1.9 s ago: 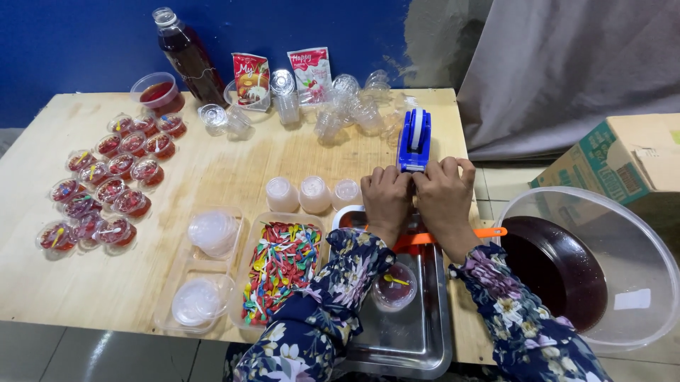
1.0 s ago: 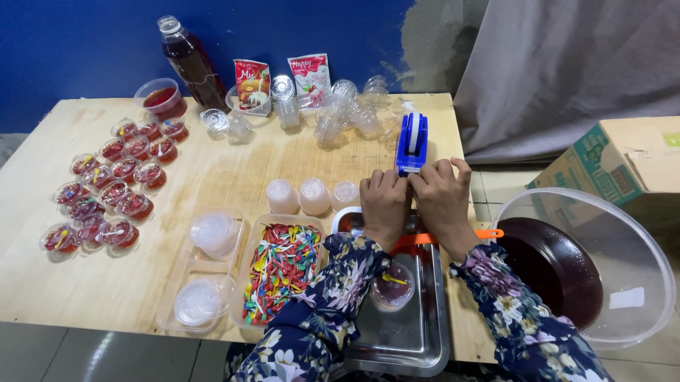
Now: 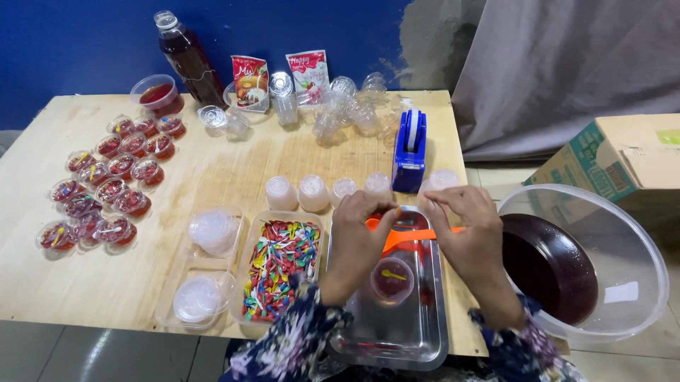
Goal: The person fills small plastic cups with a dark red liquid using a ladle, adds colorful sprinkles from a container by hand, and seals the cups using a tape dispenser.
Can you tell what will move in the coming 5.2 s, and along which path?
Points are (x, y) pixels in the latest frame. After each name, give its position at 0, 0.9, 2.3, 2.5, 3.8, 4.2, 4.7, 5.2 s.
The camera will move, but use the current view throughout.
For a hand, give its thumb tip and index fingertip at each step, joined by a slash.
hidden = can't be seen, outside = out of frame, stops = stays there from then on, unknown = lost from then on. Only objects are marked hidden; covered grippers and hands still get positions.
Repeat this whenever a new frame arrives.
strip of clear tape: (411, 205) (395, 289) (386, 282) (391, 283) hidden hidden hidden hidden
left hand: (401, 211)/(395, 208) (386, 304)/(386, 300) (378, 291)/(379, 289) (377, 292)/(378, 289) (390, 283)/(387, 281) (388, 284)/(386, 277) (384, 290)/(387, 279) (380, 295)/(391, 260)
right hand: (426, 202)/(424, 197) (414, 276)/(403, 289) (398, 281)/(398, 271) (406, 280)/(405, 269) (394, 269)/(389, 246) (392, 266)/(390, 244) (390, 267)/(388, 248) (410, 283)/(395, 270)

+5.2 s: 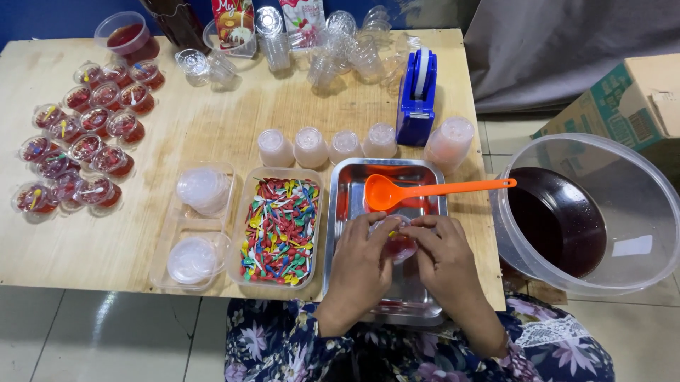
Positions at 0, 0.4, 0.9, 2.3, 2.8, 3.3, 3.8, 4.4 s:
left hand: (386, 255)/(397, 219) (387, 254)/(396, 223) (384, 254)/(397, 234) (388, 253)/(396, 231) (389, 252)/(394, 219) (387, 250)/(388, 216) (388, 252)/(397, 235) (387, 250)/(393, 220)
right hand: (418, 242)/(402, 229) (421, 248)/(402, 238) (424, 250)/(402, 225) (425, 251)/(401, 225) (426, 253)/(403, 230) (427, 253)/(404, 231) (421, 248)/(399, 220) (426, 253)/(402, 240)

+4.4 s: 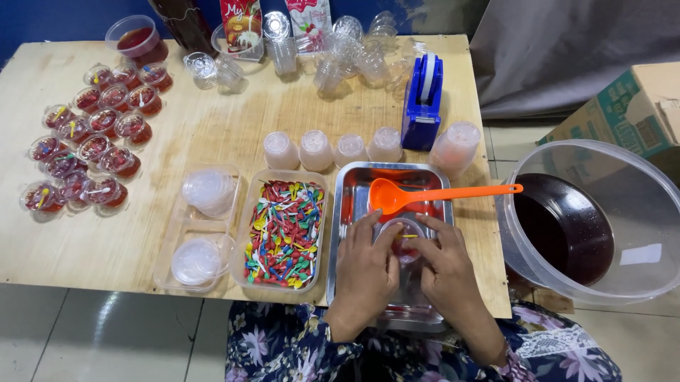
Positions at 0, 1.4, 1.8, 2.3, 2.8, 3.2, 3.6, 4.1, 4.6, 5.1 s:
small lidded cup of red liquid with yellow spoon: (405, 240) (404, 239) (402, 239) (403, 238) (403, 239) (403, 238) (402, 237) (403, 239) (400, 239) (391, 233)
left hand: (392, 254)/(398, 224) (392, 254)/(397, 223) (392, 254)/(399, 238) (391, 253)/(400, 228) (392, 251)/(389, 219) (394, 255)/(400, 238) (393, 254)/(399, 226) (391, 250)/(395, 219) (390, 249)/(383, 222) (378, 249)/(385, 219)
right hand: (430, 257)/(406, 244) (426, 257)/(402, 239) (428, 257)/(406, 227) (429, 257)/(406, 236) (431, 259)/(408, 228) (430, 260)/(405, 225) (427, 259)/(405, 236) (429, 255)/(410, 228) (412, 233)/(410, 212) (406, 227)/(398, 211)

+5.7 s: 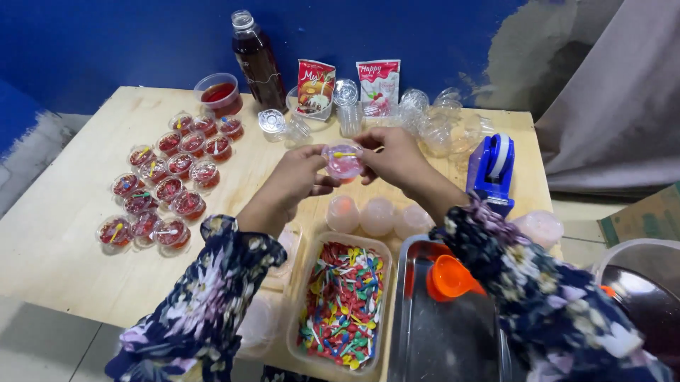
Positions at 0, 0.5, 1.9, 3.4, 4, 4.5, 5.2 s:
small lidded cup of red liquid with yellow spoon: (343, 162) (302, 156) (304, 143) (328, 175) stops
left hand: (328, 159)/(331, 149) (295, 150)/(298, 146) (294, 147)/(291, 147) (510, 258)/(503, 236) (538, 246)/(523, 226) (581, 258)/(560, 227) (570, 253)/(543, 225)
right hand: (357, 153)/(356, 142) (314, 147)/(312, 140) (312, 160)/(311, 138) (601, 251)/(583, 212) (594, 264)/(585, 220) (605, 263)/(603, 218) (588, 254)/(595, 217)

